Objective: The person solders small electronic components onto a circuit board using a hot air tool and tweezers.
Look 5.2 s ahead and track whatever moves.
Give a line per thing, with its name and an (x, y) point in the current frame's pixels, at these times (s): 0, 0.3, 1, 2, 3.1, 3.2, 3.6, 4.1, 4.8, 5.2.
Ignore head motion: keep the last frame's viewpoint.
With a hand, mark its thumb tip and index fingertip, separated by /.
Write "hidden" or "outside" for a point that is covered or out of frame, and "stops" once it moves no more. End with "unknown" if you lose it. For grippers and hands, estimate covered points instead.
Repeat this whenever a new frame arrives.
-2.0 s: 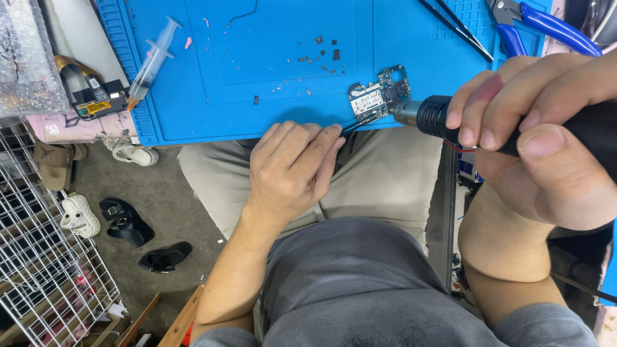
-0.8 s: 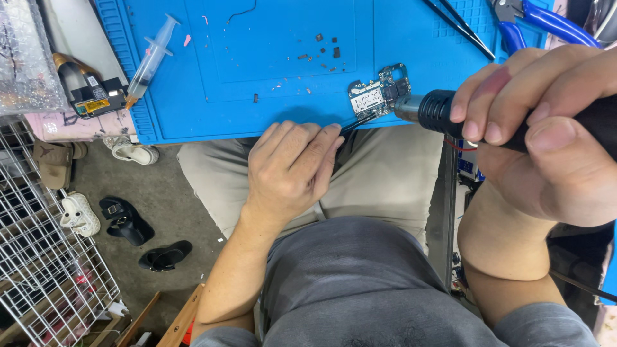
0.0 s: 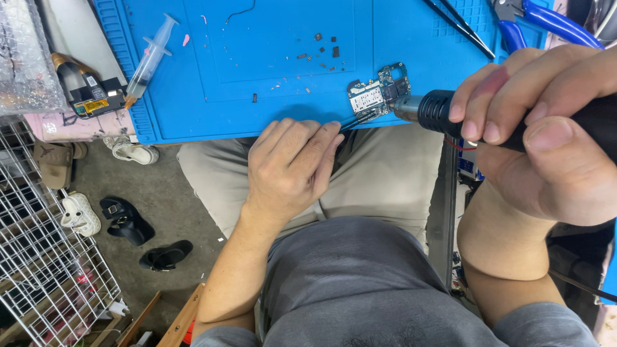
black fine-tip tweezers: (352, 122) (353, 124) (353, 124) (354, 123) (349, 126) (349, 126) (349, 123) (350, 121) (347, 119) (311, 94)
left hand: (338, 137)/(336, 125) (338, 138)/(336, 126) (339, 138)/(338, 124) (340, 137)/(339, 124) (334, 140)/(332, 126) (335, 141)/(333, 127) (335, 137)/(333, 125) (335, 137)/(334, 123) (333, 133)/(330, 120) (302, 108)/(297, 99)
right hand: (547, 131)/(545, 123) (544, 132)/(542, 128) (527, 134)/(523, 126) (572, 123)/(561, 117) (542, 134)/(540, 130) (541, 136)/(540, 127) (541, 133)/(543, 125) (530, 126)/(526, 123) (538, 124)/(536, 121) (551, 131)/(551, 118)

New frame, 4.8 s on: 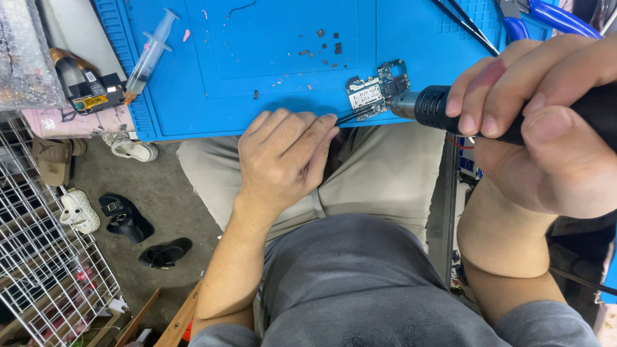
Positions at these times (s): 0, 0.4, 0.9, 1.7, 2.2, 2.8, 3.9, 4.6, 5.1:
black fine-tip tweezers: (348, 117) (312, 90) (305, 89) (349, 120) stops
left hand: (334, 130)/(331, 118) (303, 105)/(298, 96) (296, 105)/(290, 97) (336, 134)/(333, 122) stops
right hand: (542, 121)/(540, 119) (556, 129)/(555, 116) (561, 134)/(561, 117) (546, 129)/(545, 120) (541, 127)/(539, 120) (529, 129)/(528, 118) (528, 132)/(527, 125) (523, 133)/(525, 123) (529, 126)/(529, 115)

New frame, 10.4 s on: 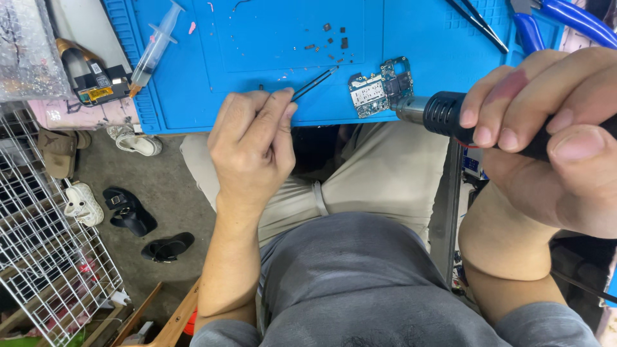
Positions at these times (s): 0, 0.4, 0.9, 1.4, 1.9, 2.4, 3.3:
black fine-tip tweezers: (306, 89) (298, 93) (341, 123) (338, 125) (344, 127) stops
left hand: (292, 105)/(289, 93) (285, 112)/(281, 98) (324, 139)/(320, 126) (323, 137)/(318, 125) (328, 146)/(324, 131) (329, 140)/(325, 127) (330, 140)/(327, 127)
right hand: (569, 143)/(566, 128) (607, 128)/(591, 110) (538, 148)/(533, 143) (529, 154)/(526, 144) (541, 146)/(539, 131) (540, 145)/(537, 136) (536, 135)/(530, 132)

